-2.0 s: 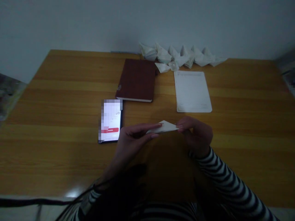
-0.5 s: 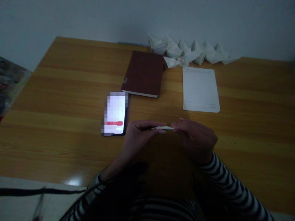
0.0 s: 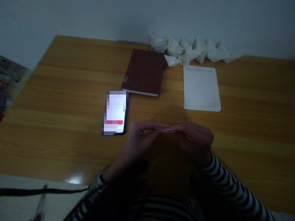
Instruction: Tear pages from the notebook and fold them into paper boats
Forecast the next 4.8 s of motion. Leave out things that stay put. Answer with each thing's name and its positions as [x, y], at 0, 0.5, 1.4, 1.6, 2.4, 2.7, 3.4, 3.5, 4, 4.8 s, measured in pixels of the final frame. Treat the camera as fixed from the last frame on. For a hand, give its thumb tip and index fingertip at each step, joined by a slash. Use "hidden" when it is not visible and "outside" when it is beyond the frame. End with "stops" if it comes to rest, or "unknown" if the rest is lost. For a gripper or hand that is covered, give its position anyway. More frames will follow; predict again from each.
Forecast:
partly folded white notebook page: [166, 129] [166, 130] [160, 127] [157, 122] [170, 122] [170, 118] [173, 123] [173, 127] [173, 119] [165, 110]
left hand: [166, 130]/[169, 128] [164, 128]/[168, 128] [152, 117]/[155, 107] [149, 114]/[147, 103] [168, 129]/[170, 122] [162, 123]/[164, 117] [159, 126]/[162, 124] [162, 128]/[161, 128] [162, 122]/[153, 125] [162, 118]/[160, 119]
right hand: [175, 129]/[171, 133] [174, 129]/[170, 133] [185, 116]/[178, 108] [172, 124]/[169, 109] [175, 121]/[172, 121] [176, 120]/[173, 121] [180, 127]/[178, 129] [181, 130]/[179, 132] [175, 126]/[179, 131] [175, 117]/[173, 112]

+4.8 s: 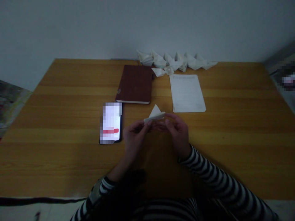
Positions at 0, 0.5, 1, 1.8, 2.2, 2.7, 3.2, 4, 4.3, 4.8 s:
partly folded white notebook page: [155, 115] [159, 123] [159, 124] [158, 124] [158, 124] [158, 123] [158, 123] [158, 122] [158, 123] [160, 122]
left hand: [153, 123]/[152, 124] [154, 125]/[151, 129] [152, 126]/[146, 133] [151, 128]/[150, 132] [151, 127]/[150, 133] [152, 125]/[149, 131] [152, 126]/[148, 114] [152, 126]/[150, 115] [148, 126]/[150, 117] [153, 129]/[159, 121]
right hand: [164, 120]/[164, 116] [162, 126]/[165, 128] [162, 126]/[166, 128] [162, 126]/[161, 124] [163, 127]/[162, 122] [164, 126]/[162, 123] [162, 125]/[164, 111] [155, 125]/[162, 109] [156, 127]/[159, 112] [160, 128]/[159, 117]

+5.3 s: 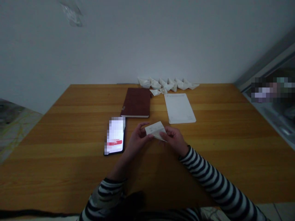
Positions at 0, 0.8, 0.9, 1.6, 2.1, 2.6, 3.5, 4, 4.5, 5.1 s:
partly folded white notebook page: [156, 130] [157, 133] [158, 133] [159, 134] [159, 136] [158, 139] [159, 143] [161, 136] [157, 131] [157, 130]
left hand: [155, 135]/[149, 126] [155, 132]/[155, 144] [155, 133]/[156, 146] [156, 134]/[157, 143] [150, 131]/[157, 130] [159, 139]/[159, 145] [161, 137]/[159, 145] [162, 143]/[163, 131] [152, 128]/[156, 134] [154, 135]/[148, 120]
right hand: [160, 134]/[157, 135] [160, 134]/[159, 135] [160, 132]/[160, 135] [162, 133]/[160, 131] [163, 135]/[163, 136] [164, 136]/[163, 139] [158, 132]/[160, 140] [163, 127]/[159, 127] [160, 133]/[156, 124] [163, 129]/[164, 130]

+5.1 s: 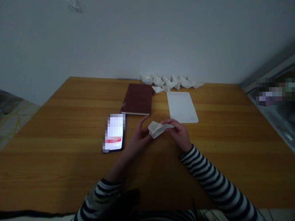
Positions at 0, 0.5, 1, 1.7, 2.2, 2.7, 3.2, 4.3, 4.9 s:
partly folded white notebook page: [158, 128] [165, 129] [163, 140] [160, 130] [159, 132] [156, 135] [158, 136] [158, 133] [156, 135]
left hand: [154, 134]/[149, 118] [159, 138]/[166, 131] [162, 139]/[164, 129] [146, 123]/[152, 123] [151, 129]/[154, 126] [149, 132]/[152, 127] [153, 143]/[157, 130] [161, 151]/[162, 136] [147, 147]/[149, 132]
right hand: [165, 128]/[165, 129] [167, 125]/[168, 130] [160, 132]/[161, 121] [161, 130]/[159, 125] [164, 127]/[164, 117] [162, 134]/[158, 130] [162, 143]/[159, 135] [165, 144]/[159, 133] [165, 149]/[165, 135]

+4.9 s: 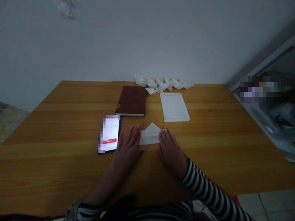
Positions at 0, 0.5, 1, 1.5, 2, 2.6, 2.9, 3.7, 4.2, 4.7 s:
partly folded white notebook page: [151, 135] [153, 134] [153, 132] [153, 132] [153, 139] [153, 142] [154, 140] [153, 142] [152, 146] [155, 143]
left hand: [142, 146]/[144, 132] [148, 137]/[145, 124] [147, 130]/[148, 123] [135, 122]/[147, 133] [151, 139]/[147, 146] [150, 140]/[149, 145] [147, 143]/[151, 137] [152, 136]/[151, 145] [155, 140]/[151, 148] [152, 140]/[151, 146]
right hand: [159, 147]/[159, 134] [163, 147]/[158, 135] [166, 141]/[166, 125] [159, 130]/[157, 134] [157, 135]/[154, 134] [156, 138]/[158, 138] [159, 135]/[156, 136] [159, 131]/[154, 130] [154, 135]/[152, 127] unknown

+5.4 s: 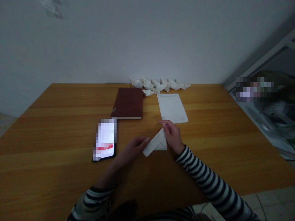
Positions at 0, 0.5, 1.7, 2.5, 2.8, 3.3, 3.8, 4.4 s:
partly folded white notebook page: [157, 142] [158, 141] [149, 136] [148, 142] [148, 140] [147, 140] [146, 138] [147, 141]
left hand: [153, 141]/[152, 150] [152, 142]/[149, 148] [147, 136]/[147, 140] [150, 140]/[149, 146] [149, 142]/[150, 144] [148, 142]/[150, 143] [146, 140]/[149, 139] [147, 142]/[150, 143]
right hand: [163, 126]/[157, 125] [165, 124]/[161, 123] [155, 133]/[154, 131] [154, 138]/[151, 135] [155, 136]/[153, 133] [156, 136]/[154, 132] [160, 132]/[153, 132] [158, 137]/[153, 136]

